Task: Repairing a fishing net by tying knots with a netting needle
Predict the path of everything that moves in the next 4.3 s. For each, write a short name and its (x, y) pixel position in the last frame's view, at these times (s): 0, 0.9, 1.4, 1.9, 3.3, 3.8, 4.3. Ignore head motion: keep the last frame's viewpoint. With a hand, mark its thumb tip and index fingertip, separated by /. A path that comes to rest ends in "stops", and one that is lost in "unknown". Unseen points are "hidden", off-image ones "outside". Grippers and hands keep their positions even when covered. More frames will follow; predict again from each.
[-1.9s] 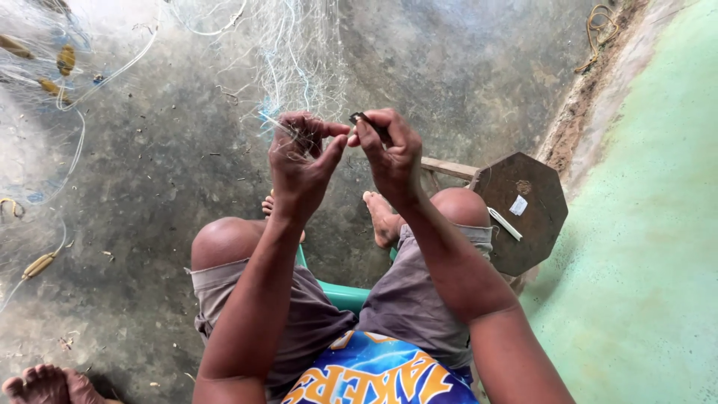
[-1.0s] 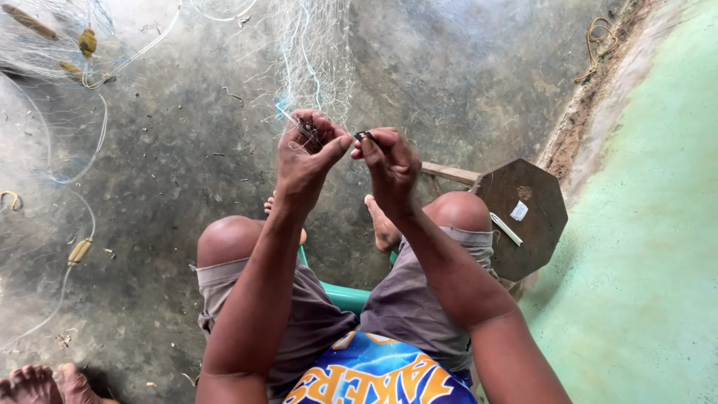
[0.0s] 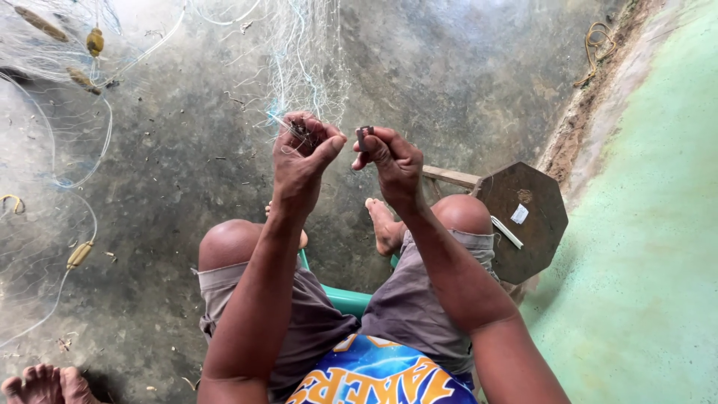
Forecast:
translucent fishing net: (303, 73) (316, 74) (323, 74) (318, 71) (296, 67) (284, 70) (297, 74)
left hand: (343, 137)/(316, 124) (347, 136)/(324, 125) (347, 134)/(328, 125) (352, 137)/(332, 123) (316, 134)/(312, 125) (310, 136)/(303, 121) (321, 147)/(309, 126)
right hand: (369, 138)/(361, 134) (362, 139)/(367, 133) (365, 149)/(366, 145) (376, 142)/(380, 141) (373, 141)/(373, 135) (366, 144)/(365, 137) (353, 147)/(354, 139)

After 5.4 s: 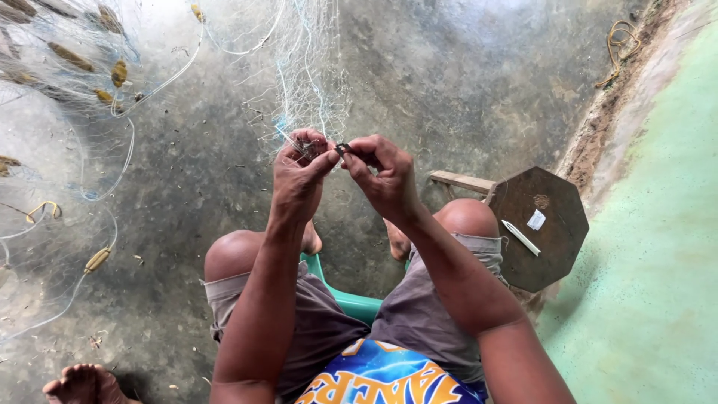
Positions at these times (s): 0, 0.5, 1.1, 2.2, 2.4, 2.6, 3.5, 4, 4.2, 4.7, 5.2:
translucent fishing net: (311, 84) (311, 85) (312, 86) (323, 80) (339, 82) (344, 84) (340, 76) (388, 100) (397, 102) (362, 89) (369, 62)
small razor blade: (342, 149) (343, 147) (344, 148) hidden hidden hidden (478, 221) (505, 248) stops
left hand: (343, 152)/(323, 136) (343, 152)/(322, 136) (342, 152)/(320, 139) (306, 149)/(303, 148) (315, 141)/(313, 141) (312, 135)/(309, 134) (317, 139)/(330, 131) (311, 138)/(321, 134) (323, 158)/(337, 154) (289, 149)/(298, 145) (317, 100)/(316, 101)
right hand: (347, 154)/(349, 150) (348, 152)/(348, 148) (349, 153)/(350, 149) (442, 138)/(440, 139) (456, 165)/(453, 164) (456, 182)/(454, 181) (478, 225)/(480, 222) (540, 238)/(543, 235) (503, 184)/(493, 181) (476, 100)/(466, 99) (482, 122)/(478, 129)

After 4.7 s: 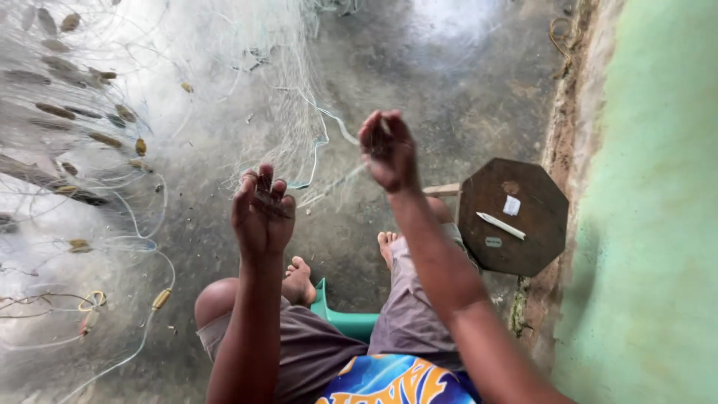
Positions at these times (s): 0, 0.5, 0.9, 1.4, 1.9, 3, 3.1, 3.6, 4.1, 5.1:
translucent fishing net: (297, 129) (312, 110) (319, 116) (323, 113) (321, 118) (320, 119) (322, 118) (322, 117) (320, 113) (318, 119)
left hand: (248, 186)/(253, 181) (272, 147)/(271, 148) (271, 141)/(272, 143) (276, 141)/(276, 142) (275, 155)/(274, 157) (293, 151)/(286, 149) (295, 150)/(290, 148) (283, 141)/(282, 140) (269, 140)/(272, 142) (274, 146)/(274, 146)
right hand: (401, 115)/(389, 117) (428, 134)/(424, 140) (426, 129)/(419, 134) (425, 135)/(417, 138) (424, 138)/(414, 140) (426, 143)/(413, 144) (428, 143)/(415, 145) (432, 156)/(417, 157) (421, 160)/(409, 160) (422, 165)/(409, 166)

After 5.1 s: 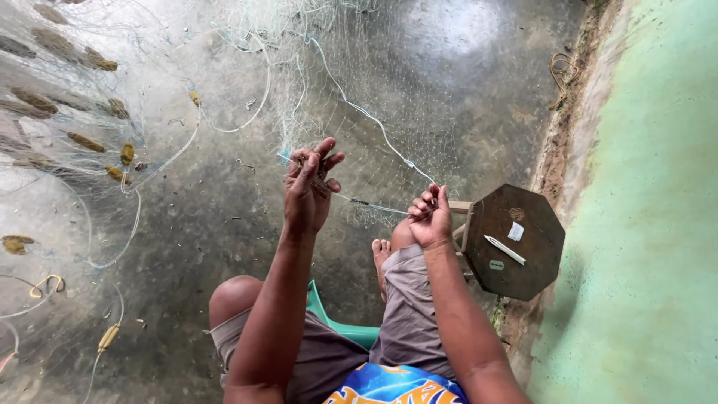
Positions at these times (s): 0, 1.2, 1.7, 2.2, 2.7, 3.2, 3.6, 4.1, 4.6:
translucent fishing net: (353, 129) (319, 130) (335, 120) (306, 95) (311, 81) (325, 68) (323, 79) (312, 87) (307, 92)
small razor blade: (496, 265) (506, 264) (475, 232) (436, 192) (387, 140) (398, 139) (389, 131) (376, 128) (365, 129)
left hand: (313, 156)/(313, 156) (303, 159)/(305, 159) (304, 158)/(303, 164) (310, 160)/(311, 164) (320, 147)/(317, 149) (318, 129)/(315, 132) (320, 147)/(311, 145) (304, 150)/(300, 148) (313, 160)/(299, 162)
right hand: (445, 185)/(432, 185) (478, 270)/(498, 262) (480, 265)/(482, 263) (391, 153)/(385, 154) (397, 145)/(391, 144) (408, 140)/(405, 142) (398, 132)/(395, 131) (383, 128)/(381, 127) (371, 127)/(369, 126)

